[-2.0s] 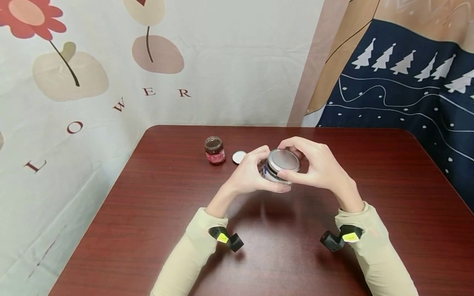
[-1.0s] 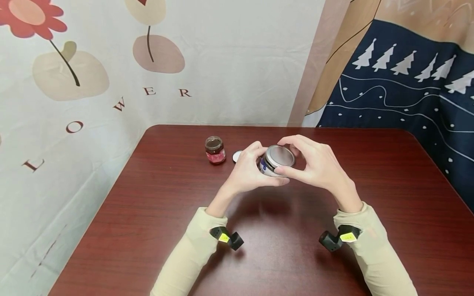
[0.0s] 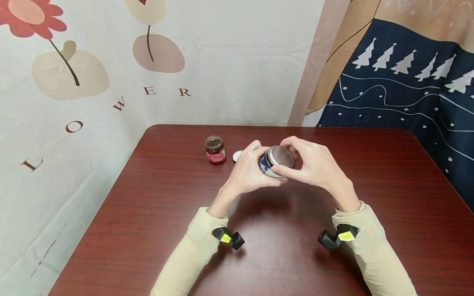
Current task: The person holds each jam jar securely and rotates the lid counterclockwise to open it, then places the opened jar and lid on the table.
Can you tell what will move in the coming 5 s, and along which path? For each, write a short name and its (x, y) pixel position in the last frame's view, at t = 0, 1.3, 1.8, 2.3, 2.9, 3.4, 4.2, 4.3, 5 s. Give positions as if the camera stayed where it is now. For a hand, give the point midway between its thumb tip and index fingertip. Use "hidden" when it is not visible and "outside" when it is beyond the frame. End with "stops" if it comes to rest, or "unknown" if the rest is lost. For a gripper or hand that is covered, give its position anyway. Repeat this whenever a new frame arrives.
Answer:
dark jam jar with blue and white label: (273, 164) (272, 167) (269, 167) (268, 165) (265, 163) (262, 162) (252, 160) (251, 159) (241, 155)
silver metal jar lid: (282, 157) (282, 160) (283, 157) (284, 154) (287, 150) (288, 149) (286, 147) (286, 147) (280, 152)
left hand: (275, 169) (277, 176) (275, 176) (272, 174) (269, 172) (263, 170) (252, 166) (252, 166) (241, 161)
right hand: (272, 159) (271, 161) (272, 159) (276, 155) (280, 153) (281, 151) (280, 150) (279, 150) (273, 153)

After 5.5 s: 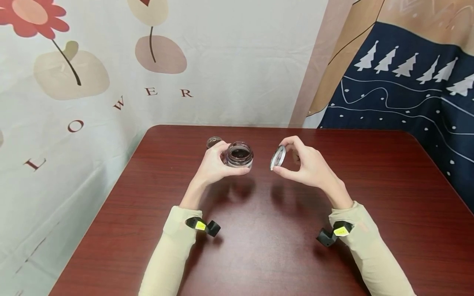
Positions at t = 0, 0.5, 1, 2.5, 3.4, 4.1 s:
dark jam jar with blue and white label: (238, 156) (239, 160) (238, 164) (236, 173) stops
silver metal jar lid: (278, 158) (274, 162) (271, 165) (268, 177) (267, 180) (263, 182)
left hand: (238, 162) (237, 166) (236, 169) (233, 178) stops
right hand: (272, 158) (268, 161) (265, 166) (262, 177) (262, 181) (260, 185)

